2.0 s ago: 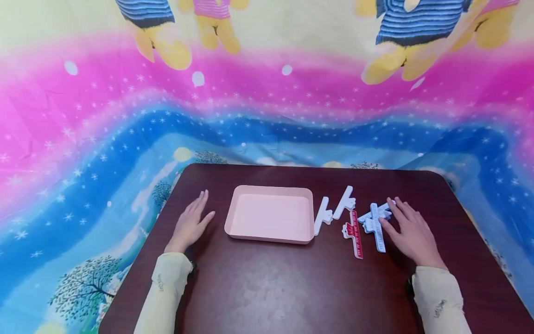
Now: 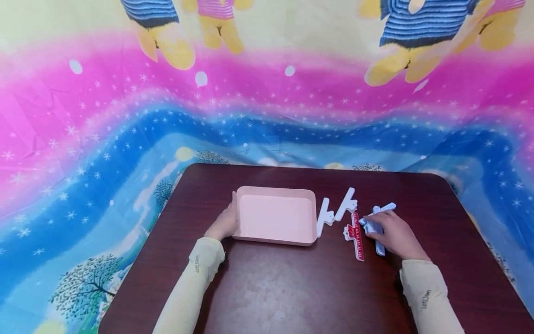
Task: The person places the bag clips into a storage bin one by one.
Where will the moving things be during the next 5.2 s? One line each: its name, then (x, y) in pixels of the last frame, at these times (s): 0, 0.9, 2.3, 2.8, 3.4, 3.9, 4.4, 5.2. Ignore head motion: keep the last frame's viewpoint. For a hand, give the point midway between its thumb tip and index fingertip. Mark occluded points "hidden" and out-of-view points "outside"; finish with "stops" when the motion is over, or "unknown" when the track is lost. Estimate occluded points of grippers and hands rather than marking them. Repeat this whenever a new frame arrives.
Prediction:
light blue bag clip: (375, 228) (368, 226) (365, 221) (364, 211) (367, 209) (364, 202) (356, 200) (336, 200)
right hand: (370, 228) (369, 220) (368, 213) (370, 208) (374, 202) (371, 203) (365, 200) (344, 200)

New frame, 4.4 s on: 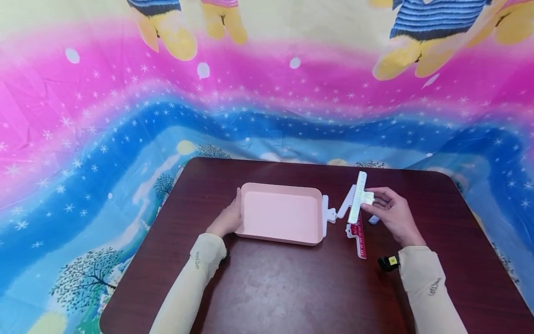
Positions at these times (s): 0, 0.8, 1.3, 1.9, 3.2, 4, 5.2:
light blue bag clip: (360, 198) (340, 197) (319, 194) (297, 194) (263, 198) (259, 203) (255, 210)
right hand: (369, 198) (348, 197) (326, 196) (305, 194) (270, 199) (265, 205) (263, 211)

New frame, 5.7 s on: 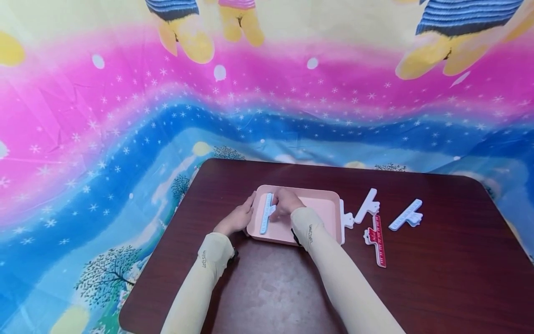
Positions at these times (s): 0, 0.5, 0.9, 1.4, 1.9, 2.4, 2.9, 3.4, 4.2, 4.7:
light blue bag clip: (407, 215) (407, 215) (407, 215) (407, 215) (407, 215) (407, 215) (408, 216) (408, 216) (400, 206) (377, 199)
right hand: (274, 215) (274, 213) (286, 205) (333, 194) (387, 194) (416, 207) (418, 217) (418, 217) (408, 207) (384, 199)

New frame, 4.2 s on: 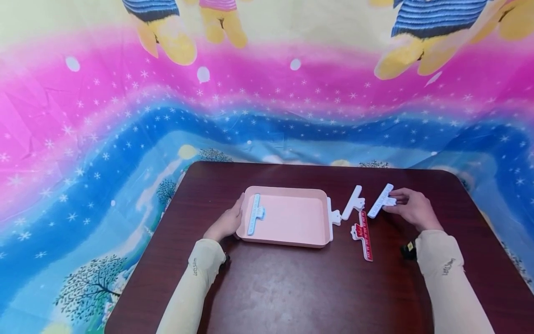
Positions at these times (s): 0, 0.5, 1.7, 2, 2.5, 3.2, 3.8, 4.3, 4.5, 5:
light blue bag clip: (383, 200) (362, 195) (299, 197) (287, 200) (276, 203) (273, 211) (273, 215) stops
right hand: (391, 202) (369, 195) (305, 197) (292, 200) (282, 203) (279, 212) (278, 214) (276, 214) (276, 214) (283, 206)

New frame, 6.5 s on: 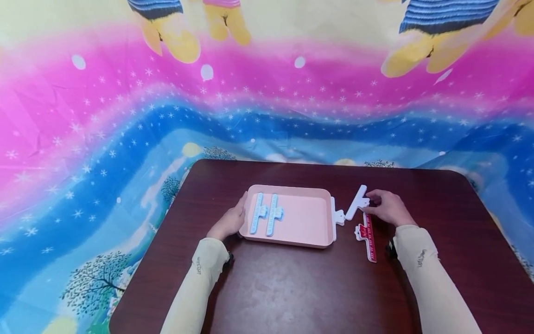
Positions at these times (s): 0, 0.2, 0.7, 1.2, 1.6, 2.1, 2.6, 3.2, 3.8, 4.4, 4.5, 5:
black and white bag clip: (359, 202) (359, 202) (358, 202) (361, 195) (362, 192) (362, 192) (363, 188) (365, 186) (369, 189) (369, 192) (369, 192) (373, 187)
right hand: (368, 203) (368, 204) (367, 204) (371, 198) (371, 193) (371, 188) (373, 186) (375, 186) (380, 183) stops

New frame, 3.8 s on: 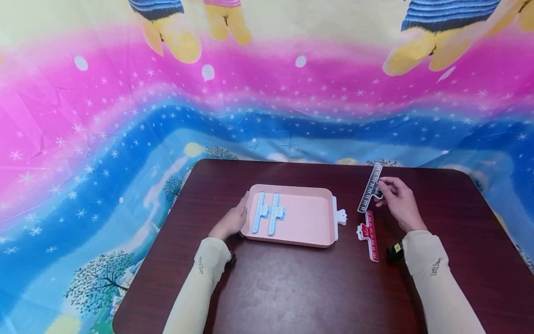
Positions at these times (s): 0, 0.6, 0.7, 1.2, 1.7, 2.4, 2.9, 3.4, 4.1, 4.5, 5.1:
black and white bag clip: (371, 188) (371, 191) (371, 191) (375, 186) (374, 186) (364, 186) (345, 187) (323, 188) (298, 193) (291, 201) (290, 209)
right hand: (382, 183) (382, 185) (382, 185) (384, 186) (384, 188) (372, 188) (354, 187) (331, 187) (305, 193) (298, 200) (297, 210)

